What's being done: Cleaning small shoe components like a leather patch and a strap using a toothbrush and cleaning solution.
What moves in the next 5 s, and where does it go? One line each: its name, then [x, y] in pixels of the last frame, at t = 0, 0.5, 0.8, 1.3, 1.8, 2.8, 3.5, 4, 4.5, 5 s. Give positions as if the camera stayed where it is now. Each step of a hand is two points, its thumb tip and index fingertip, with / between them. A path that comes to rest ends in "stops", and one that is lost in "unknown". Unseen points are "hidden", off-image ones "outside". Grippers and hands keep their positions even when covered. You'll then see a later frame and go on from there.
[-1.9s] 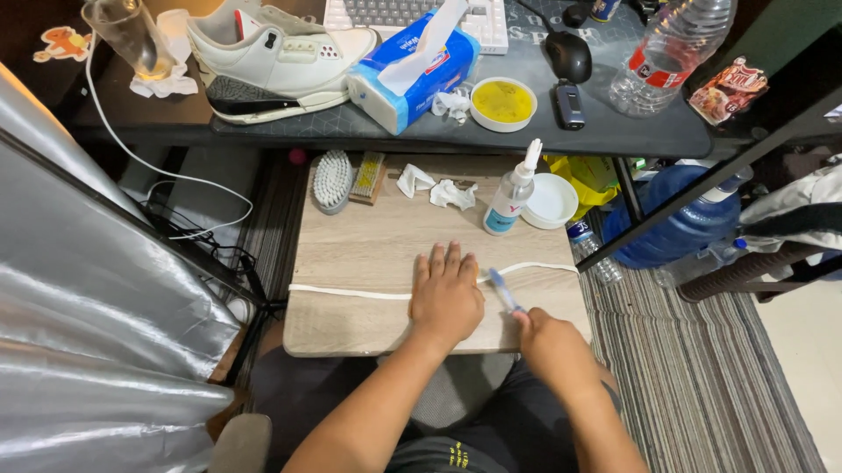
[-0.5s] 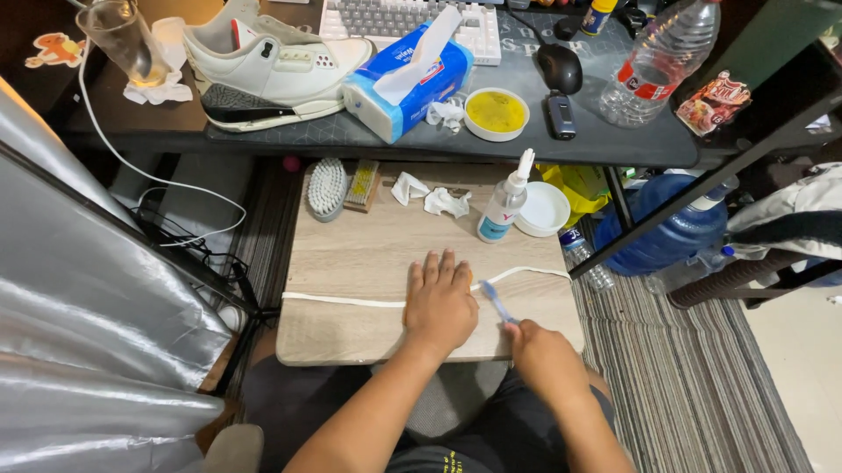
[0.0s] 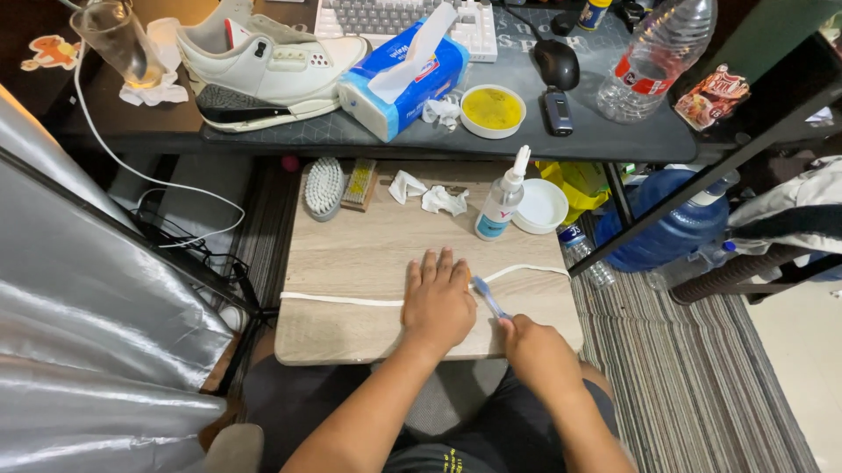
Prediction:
blue toothbrush: [496, 307] [507, 302] [512, 300] [499, 304] [503, 306] [496, 306] [518, 295] [514, 305] [505, 308] [497, 313]
orange leather patch: [470, 279] hidden hidden hidden [404, 308] stops
right hand: [504, 323]/[517, 338] [514, 318]/[527, 333] [521, 317]/[532, 333] [506, 321]/[520, 337] [510, 319]/[524, 339] [499, 319]/[512, 337] [525, 313]/[539, 332] [549, 319]/[538, 309] [551, 332]/[521, 303] [496, 207]/[550, 167]

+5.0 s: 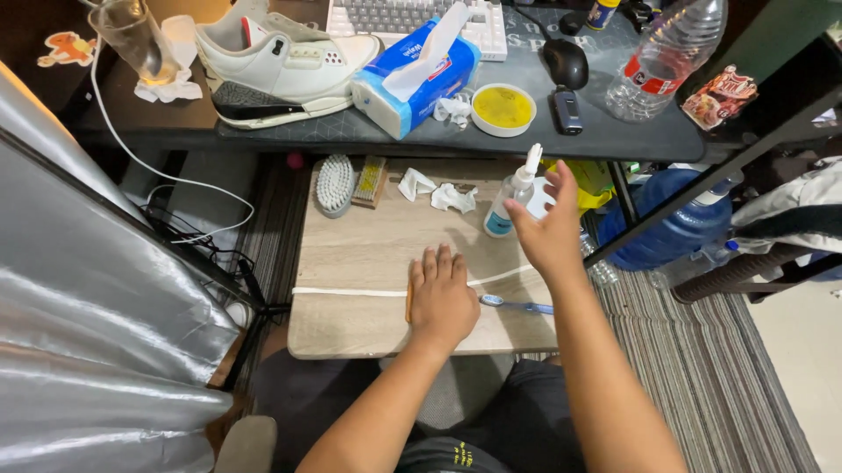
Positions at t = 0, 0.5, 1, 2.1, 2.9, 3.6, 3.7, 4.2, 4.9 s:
clear spray bottle with blue label: [512, 200] [536, 220] [552, 365] [547, 381] [535, 363] [542, 356] [542, 357] [548, 285] [519, 200]
right hand: [507, 204]/[560, 166] [526, 214]/[582, 156] [544, 321]/[540, 293] [523, 330]/[518, 326] [504, 314]/[497, 315] [510, 310]/[502, 309] [512, 310]/[503, 310] [542, 240]/[560, 210] [512, 184]/[550, 152]

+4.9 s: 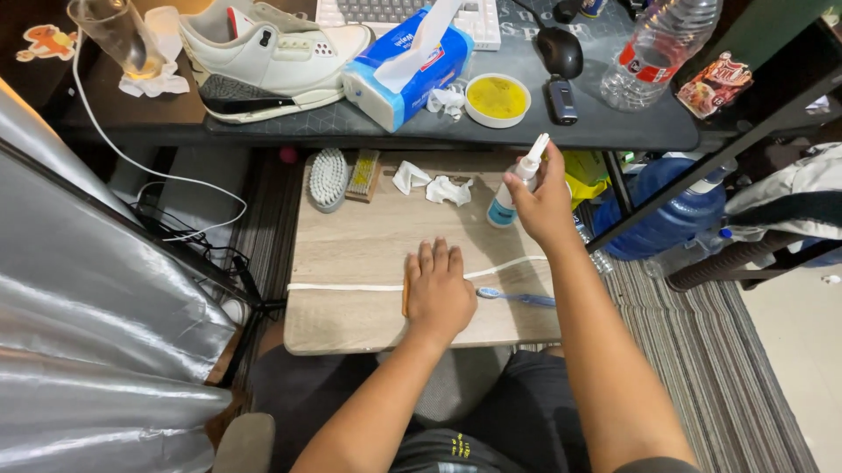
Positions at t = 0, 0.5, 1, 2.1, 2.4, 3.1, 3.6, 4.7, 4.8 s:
blue toothbrush: [525, 297] [518, 295] [538, 283] [499, 294] [533, 280] [493, 294] [505, 290] [520, 284] [492, 297]
orange leather patch: [407, 296] [406, 297] [405, 298] [459, 265] stops
right hand: [506, 174]/[544, 142] [525, 312]/[524, 291] [541, 305]/[546, 304] [506, 311]/[516, 326] [539, 299]/[549, 317] [497, 312]/[512, 328] [511, 307]/[525, 324] [527, 299]/[540, 319] [500, 313]/[515, 329]

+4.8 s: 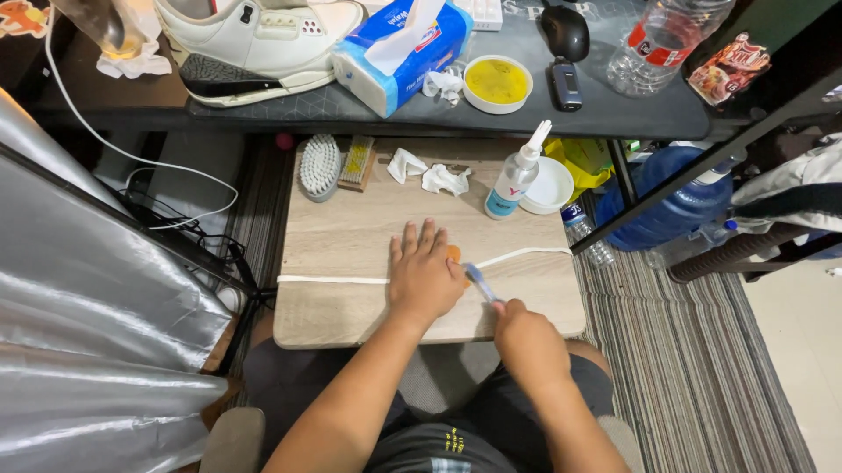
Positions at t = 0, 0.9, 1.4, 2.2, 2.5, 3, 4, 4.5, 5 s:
blue toothbrush: [488, 293] [526, 277] [525, 279] [503, 285] [510, 284] [500, 288] [495, 286] [512, 282] [522, 280]
right hand: [497, 308]/[513, 324] [537, 291]/[546, 310] [533, 292]/[544, 311] [514, 297]/[527, 314] [520, 299]/[529, 314] [510, 301]/[522, 315] [503, 301]/[517, 315] [523, 292]/[532, 312] [530, 293]/[542, 311]

